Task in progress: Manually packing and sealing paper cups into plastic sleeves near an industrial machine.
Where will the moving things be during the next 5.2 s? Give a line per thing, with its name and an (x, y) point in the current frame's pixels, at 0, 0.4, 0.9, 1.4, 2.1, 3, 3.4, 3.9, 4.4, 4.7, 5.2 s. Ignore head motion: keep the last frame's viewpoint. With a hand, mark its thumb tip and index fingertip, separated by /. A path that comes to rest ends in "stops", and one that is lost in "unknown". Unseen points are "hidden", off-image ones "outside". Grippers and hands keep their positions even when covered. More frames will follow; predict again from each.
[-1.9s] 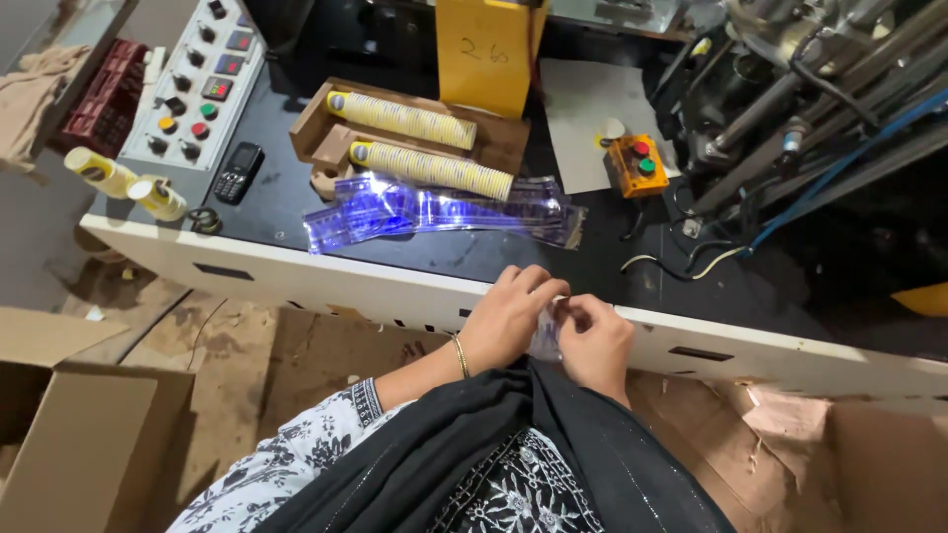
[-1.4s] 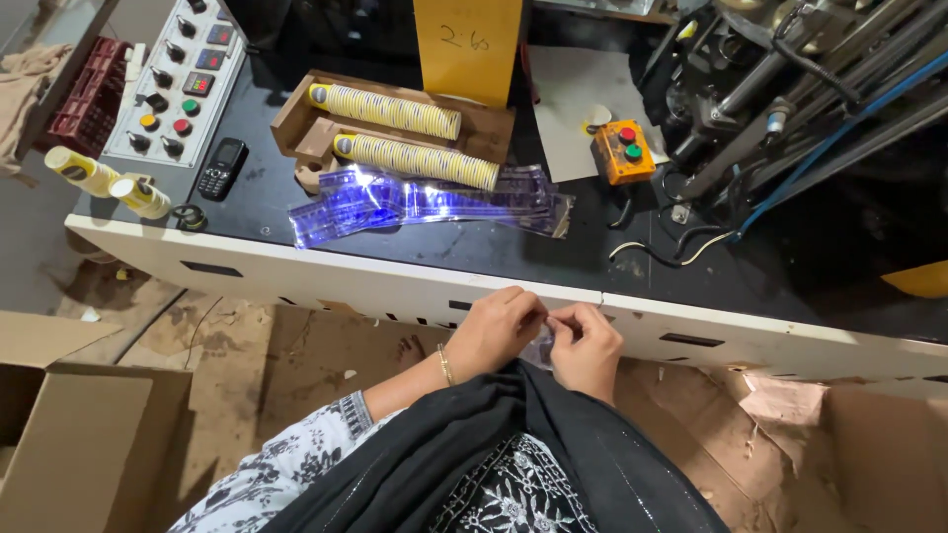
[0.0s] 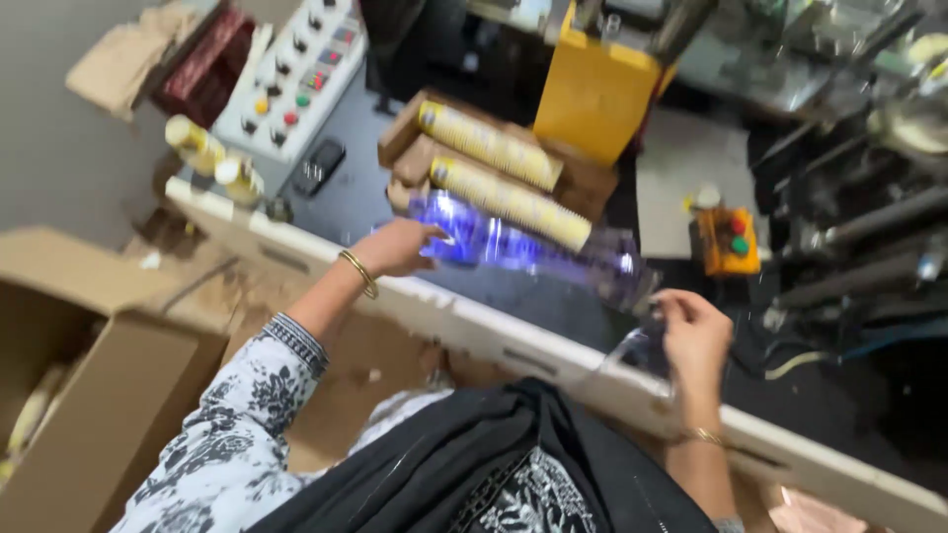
long stack of yellow paper cups: (490, 145) (477, 139) (437, 128) (454, 170) (496, 281) (353, 347) (340, 343) (379, 338) (437, 360) (496, 379) (533, 354)
clear plastic sleeve with purple print: (628, 352) (528, 234) (494, 215) (572, 193) (579, 162) (383, 360) (369, 352) (400, 330) (459, 336) (507, 366) (538, 345)
left hand: (434, 268)/(447, 238) (420, 118)/(431, 102) (425, 94)/(453, 76) (513, 82)/(541, 78) (538, 194)/(544, 173) (365, 322)/(354, 314) (322, 348)/(347, 319) (420, 323)/(423, 339) (466, 350)/(466, 338) (517, 351)/(527, 348) (536, 329)/(530, 342)
right hand: (665, 298)/(657, 297) (536, 184)/(530, 190) (501, 223)/(496, 220) (622, 161)/(626, 153) (572, 205)/(573, 209) (407, 340)/(416, 340) (397, 343)/(401, 339) (394, 353)/(380, 340) (466, 353)/(476, 343) (524, 367)/(534, 368) (546, 350)/(565, 341)

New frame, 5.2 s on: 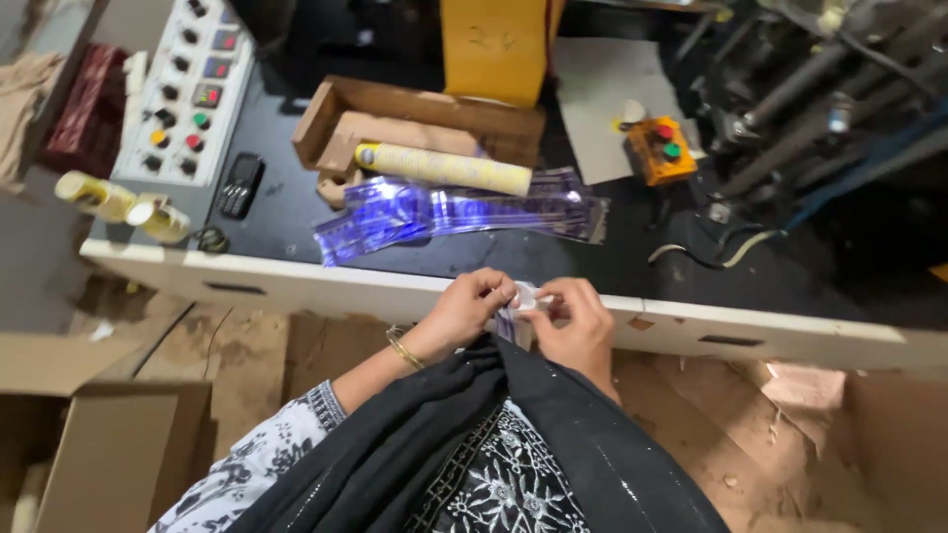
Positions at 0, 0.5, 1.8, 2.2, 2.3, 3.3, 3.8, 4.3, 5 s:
long stack of yellow paper cups: (515, 314) (479, 312) (324, 329) (314, 347) (310, 361) (197, 387) outside hidden hidden
long stack of yellow paper cups: (444, 169) (444, 169) (444, 169) (444, 169) (444, 169) (444, 169) (444, 169) (453, 175) (418, 129)
clear plastic sleeve with purple print: (518, 303) (479, 303) (325, 322) (316, 340) (310, 351) (192, 388) outside hidden hidden
left hand: (513, 289)/(511, 303) (474, 297)/(475, 297) (326, 304)/(345, 307) (298, 333)/(305, 327) (289, 331)/(313, 328) (202, 398)/(175, 366) outside (384, 170)/(391, 148) (335, 128)/(322, 87)
right hand: (526, 306)/(542, 292) (476, 310)/(486, 305) (334, 313)/(319, 286) (333, 318)/(330, 316) (320, 323)/(316, 317) (229, 382)/(217, 367) (417, 303)/(415, 298) (522, 201)/(528, 203) (499, 165)/(506, 170)

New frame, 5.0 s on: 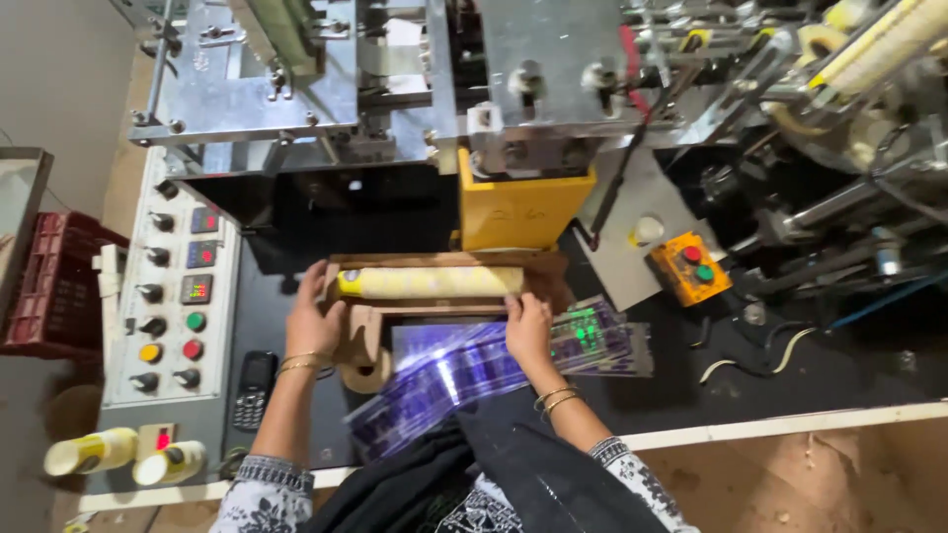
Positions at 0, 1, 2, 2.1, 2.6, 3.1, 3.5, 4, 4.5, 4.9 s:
clear plastic sleeve with purple print: hidden hidden hidden hidden hidden hidden (435, 350) (487, 351) (487, 355) (443, 323)
pile of purple printed plastic sleeves: (489, 366) (489, 366) (489, 366) (489, 366) (488, 366) (480, 373) (468, 386) (473, 379) stops
left hand: (344, 305)/(321, 264) (507, 294)/(513, 260) (439, 417)/(431, 381) (439, 421)/(430, 386) (417, 390)/(420, 389) (461, 384)/(452, 322) (414, 329)/(424, 317) (420, 342)/(408, 317) (482, 335)/(475, 324) (403, 291)/(405, 289)
right hand: (517, 294)/(523, 295) (517, 295)/(524, 285) (469, 403)/(465, 386) (470, 398)/(469, 385) (464, 383)/(465, 377) (474, 339)/(475, 332) (494, 335)/(489, 324) (600, 340)/(592, 333) (556, 341)/(556, 334) (553, 348)/(554, 330)

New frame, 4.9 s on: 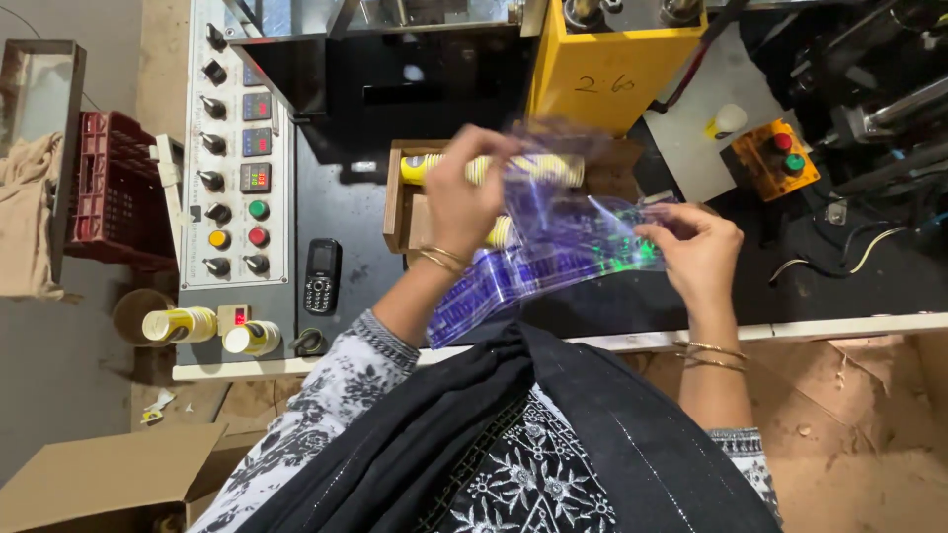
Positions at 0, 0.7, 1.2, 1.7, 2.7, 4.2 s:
clear plastic sleeve with purple print: (545, 185) (402, 139) (519, 242) (722, 307) outside outside
pile of purple printed plastic sleeves: (548, 262) (571, 255) stops
left hand: (503, 152)/(508, 146) (275, 109)/(221, 105) (509, 259)/(494, 207) (601, 207)/(606, 245) outside outside
right hand: (640, 229)/(643, 209) (517, 221)/(522, 210) (531, 278)/(538, 263) (844, 387)/(838, 364) outside outside

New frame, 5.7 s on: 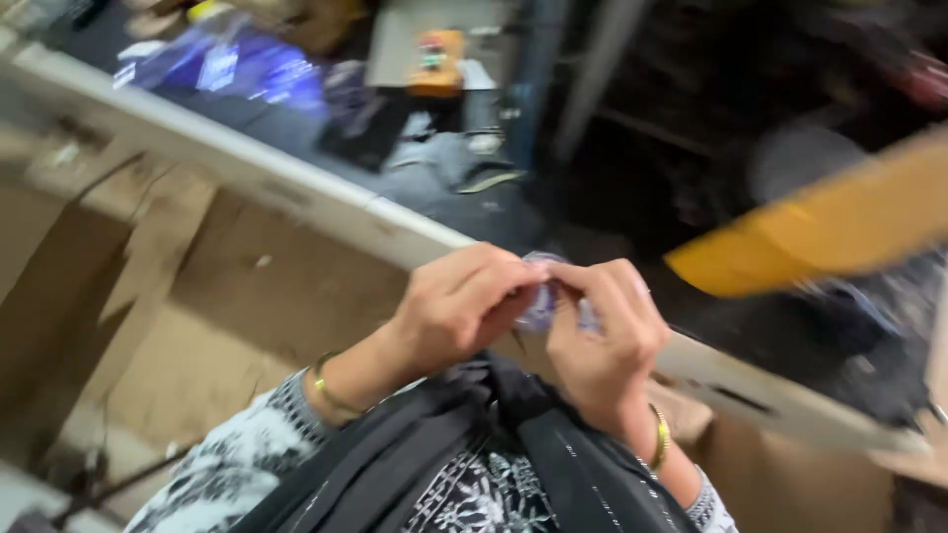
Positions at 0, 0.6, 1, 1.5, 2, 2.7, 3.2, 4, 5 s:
long stack of yellow paper cups: outside outside outside outside outside outside outside outside (114, 13)
clear plastic sleeve with purple print: (551, 296) (167, 208) (260, 119) (329, 103) outside outside outside outside outside
left hand: (531, 285)/(536, 269) (114, 230)/(120, 196) (119, 47)/(119, 32) outside outside outside outside outside outside
right hand: (565, 283)/(559, 271) (196, 170)/(190, 157) (255, 59)/(242, 51) (333, 47)/(337, 52) (167, 10)/outside outside outside outside outside

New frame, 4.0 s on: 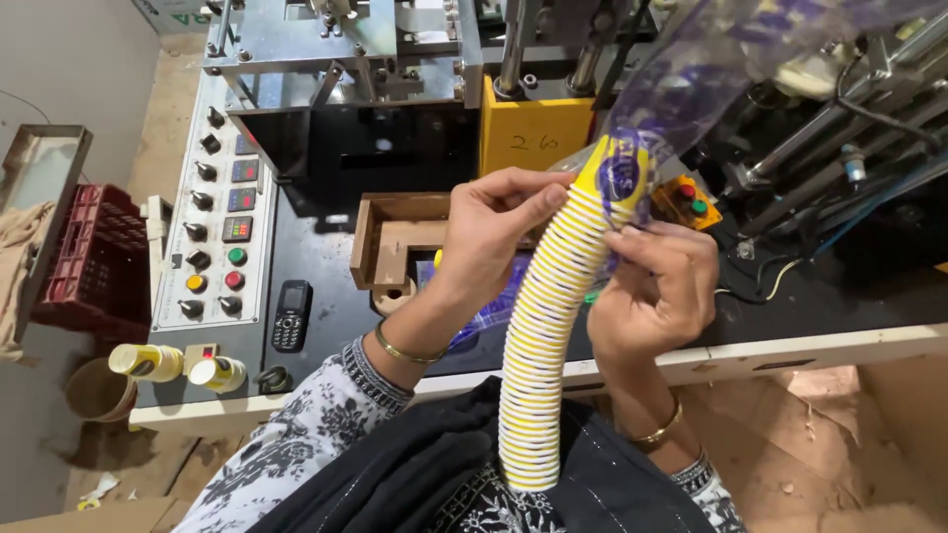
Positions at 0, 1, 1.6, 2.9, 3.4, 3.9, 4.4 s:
long stack of yellow paper cups: (544, 314) (627, 334) (596, 369) (604, 353) (577, 393) (435, 455) outside
clear plastic sleeve with purple print: (696, 81) (656, 360) (647, 364) (670, 349) (612, 395) outside outside
left hand: (557, 193)/(567, 175) (665, 328)/(636, 317) (612, 341)/(632, 329) (666, 355)/(688, 342) (592, 383)/(592, 381) outside/(374, 532) outside
right hand: (623, 232)/(621, 235) (675, 353)/(692, 350) (690, 347)/(709, 346) (662, 361)/(673, 354) (623, 381)/(628, 372) outside outside

